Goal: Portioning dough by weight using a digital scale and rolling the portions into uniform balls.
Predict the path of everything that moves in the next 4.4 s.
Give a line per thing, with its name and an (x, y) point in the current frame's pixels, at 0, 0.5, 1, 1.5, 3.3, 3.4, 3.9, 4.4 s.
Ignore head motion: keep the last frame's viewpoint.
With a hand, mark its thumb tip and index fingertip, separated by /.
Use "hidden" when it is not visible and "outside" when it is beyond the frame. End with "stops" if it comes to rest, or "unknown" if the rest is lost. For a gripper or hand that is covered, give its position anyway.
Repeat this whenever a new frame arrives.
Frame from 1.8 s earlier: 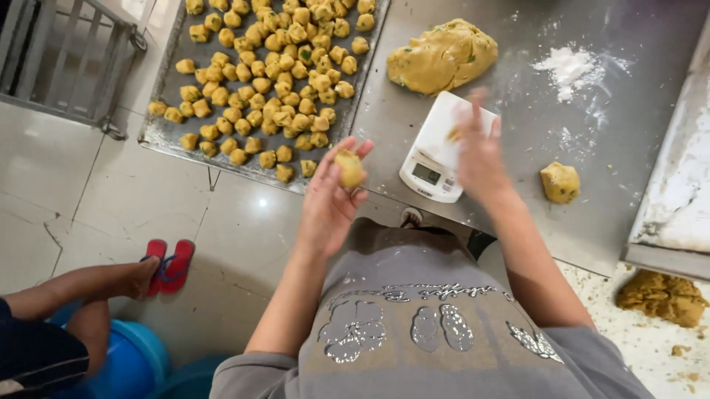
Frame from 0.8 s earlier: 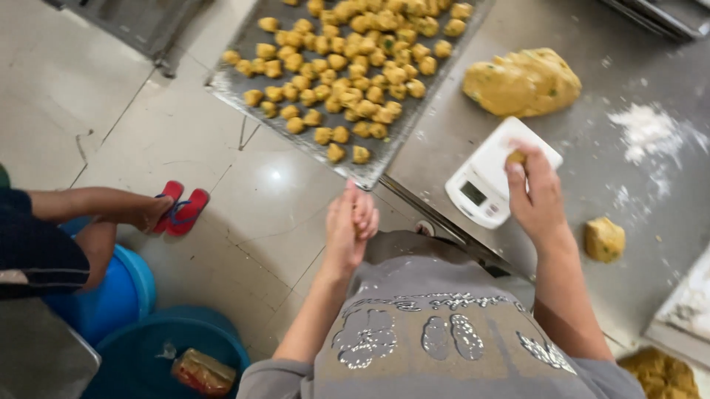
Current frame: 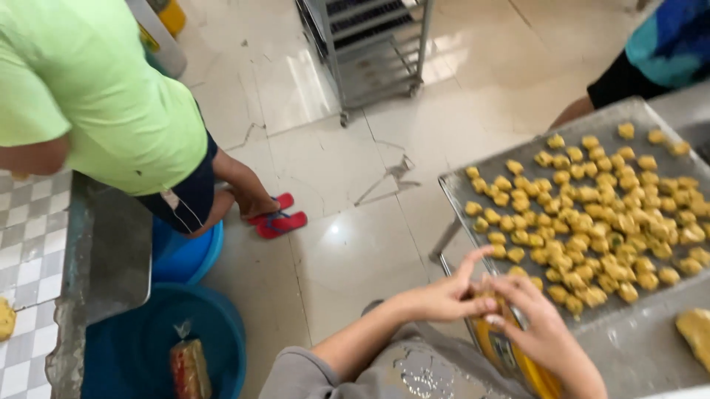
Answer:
small piece of yellow dough: (479, 297) (478, 300) (528, 296) outside (426, 349) (449, 345) outside outside
small piece of yellow dough: (498, 305) (502, 311) outside outside outside outside outside outside
left hand: (493, 301)/(494, 248) (481, 287)/(493, 256) (523, 301)/(544, 296) outside (441, 335)/(445, 348) (456, 345)/(466, 347) outside outside
right hand: (492, 315)/(488, 280) (479, 311)/(479, 281) outside outside (679, 393)/outside outside outside outside

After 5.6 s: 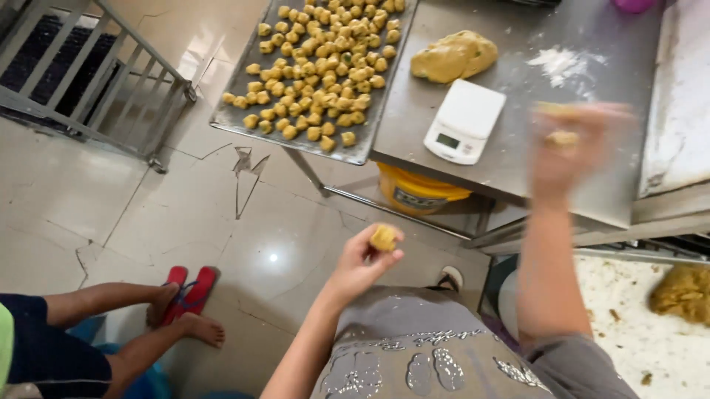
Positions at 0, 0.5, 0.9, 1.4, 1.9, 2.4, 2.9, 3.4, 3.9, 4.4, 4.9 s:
small piece of yellow dough: (384, 238) (459, 255) (470, 261) (400, 219) (429, 164) (446, 130) (460, 102) (452, 101) (444, 100) (418, 114) (387, 129)
small piece of yellow dough: (558, 112) (479, 114) (479, 114) (479, 114) (501, 125) (529, 139) (671, 93) (607, 102) (565, 117) (472, 91) (465, 105)
left hand: (401, 248)/(401, 240) (467, 255)/(446, 226) (449, 252)/(472, 250) (389, 201)/(404, 227) (426, 155)/(437, 157) (516, 134)/(514, 149) (474, 111)/(437, 101) (438, 115)/(462, 71) (443, 112)/(446, 100) (345, 90)/(368, 121) (400, 132)/(392, 124)
right hand: (531, 112)/(558, 107) (502, 129)/(495, 108) (508, 89)/(502, 75) (513, 78)/(496, 72) (458, 127)/(451, 125) (526, 139)/(528, 127) (664, 106)/(676, 80) (622, 95)/(612, 83) (567, 99)/(546, 109) (541, 84)/(532, 79) (473, 115)/(463, 100)

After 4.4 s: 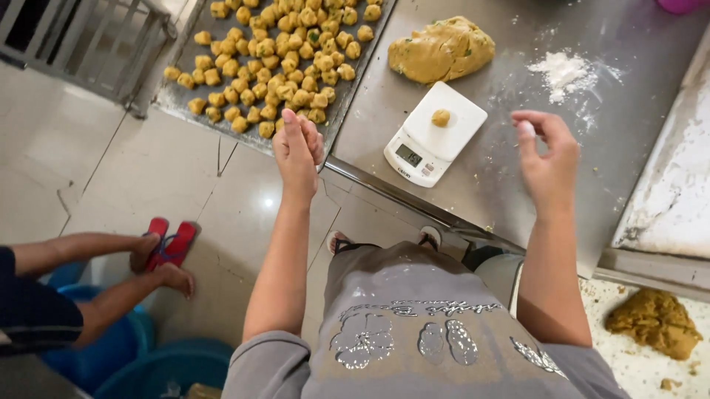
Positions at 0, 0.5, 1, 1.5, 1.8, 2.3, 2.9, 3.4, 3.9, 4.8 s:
small piece of yellow dough: (371, 141) (326, 164) (332, 163) (338, 162) (354, 167) (380, 177) (453, 129) (356, 63) outside hidden
small piece of yellow dough: (440, 117) (439, 121) (393, 191) (424, 147) (440, 125) (440, 125) (486, 118) (531, 112) (426, 2) hidden
left hand: (281, 111)/(311, 146) (344, 166)/(337, 153) (382, 189)/(382, 198) (325, 142)/(343, 171) (337, 149)/(343, 172) (381, 180)/(374, 154) (397, 140)/(400, 125) (431, 134)/(444, 112) outside outside
right hand: (519, 125)/(511, 117) (446, 136)/(436, 118) (388, 203)/(374, 186) (479, 151)/(480, 132) (512, 147)/(515, 121) (516, 120)/(507, 105) (569, 121)/(548, 123) (525, 122)/(537, 93) outside outside

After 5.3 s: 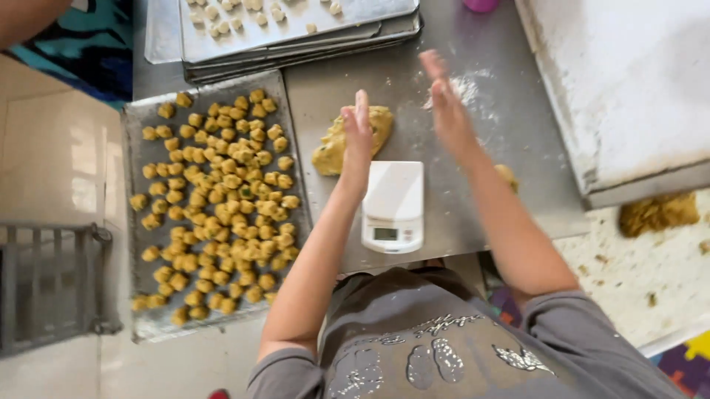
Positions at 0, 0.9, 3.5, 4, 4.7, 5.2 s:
left hand: (323, 127)/(358, 95) (428, 119)/(405, 101) (505, 101)/(505, 98) (447, 78)/(458, 71) (471, 109)/(461, 133) (463, 118)/(465, 102)
right hand: (435, 89)/(421, 60) (445, 77)/(413, 83) unknown

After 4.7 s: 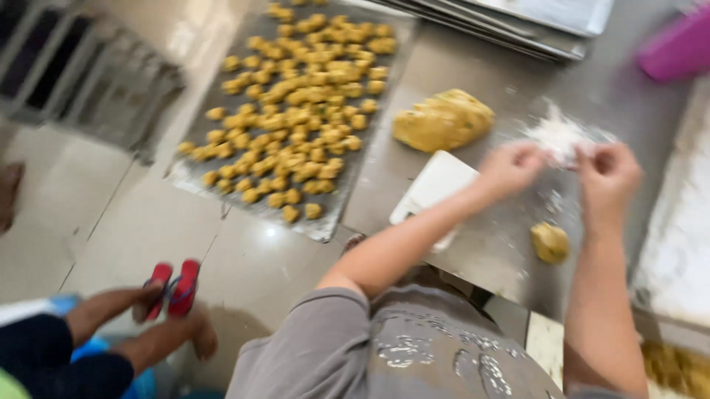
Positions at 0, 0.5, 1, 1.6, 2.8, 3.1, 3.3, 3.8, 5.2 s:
white digital scale: (435, 197) (435, 197) (435, 197) (435, 197) (459, 216) (460, 217) (457, 218) (459, 219) (464, 217)
medium lump of yellow dough: (549, 242) (549, 242) (549, 242) (549, 242) (499, 202) (456, 219) (528, 219) (532, 211) (527, 196)
left hand: (553, 154)/(528, 171) (540, 158)/(553, 144) (581, 159)/(587, 152) (557, 222)/(567, 199) (424, 194)/(427, 161) (422, 194)/(426, 162) (423, 195)/(425, 164) (424, 195)/(426, 165) (451, 259)/(458, 190)
right hand: (578, 146)/(589, 156) (585, 192)/(588, 150) (661, 143)/(616, 109) (680, 135)/(662, 110) (505, 211)/(494, 195) (472, 231)/(452, 219) (533, 231)/(523, 215) (535, 224)/(524, 212) (522, 202)/(530, 178)

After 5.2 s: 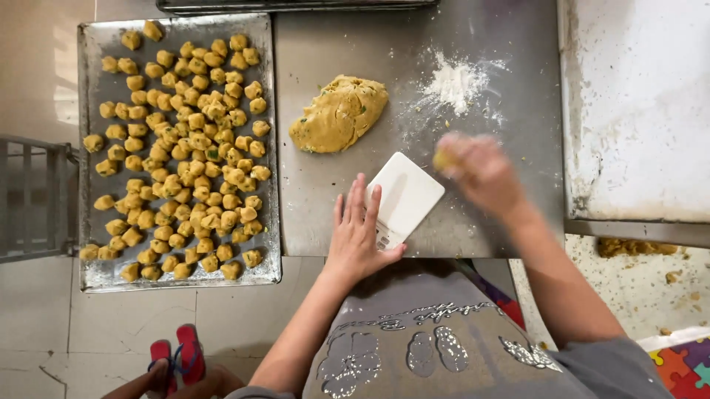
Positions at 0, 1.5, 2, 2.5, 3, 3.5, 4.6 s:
white digital scale: (397, 204) (346, 200) (342, 207) (340, 205) (342, 201) (342, 200) (355, 206)
medium lump of yellow dough: (446, 160) (432, 184) (455, 158) (432, 166) (424, 155) (408, 160) (518, 164)
left hand: (402, 249)/(377, 185) (374, 213)/(339, 172) (370, 216)/(342, 179) (371, 215)/(341, 182) (372, 214)/(341, 181) (372, 213)/(341, 181) (384, 216)/(346, 181)
right hand: (444, 167)/(441, 143) (426, 202)/(414, 184) (455, 161)/(448, 144) (445, 170)/(427, 163) (437, 161)/(420, 154) (417, 178)/(403, 168) (557, 128)/(503, 138)

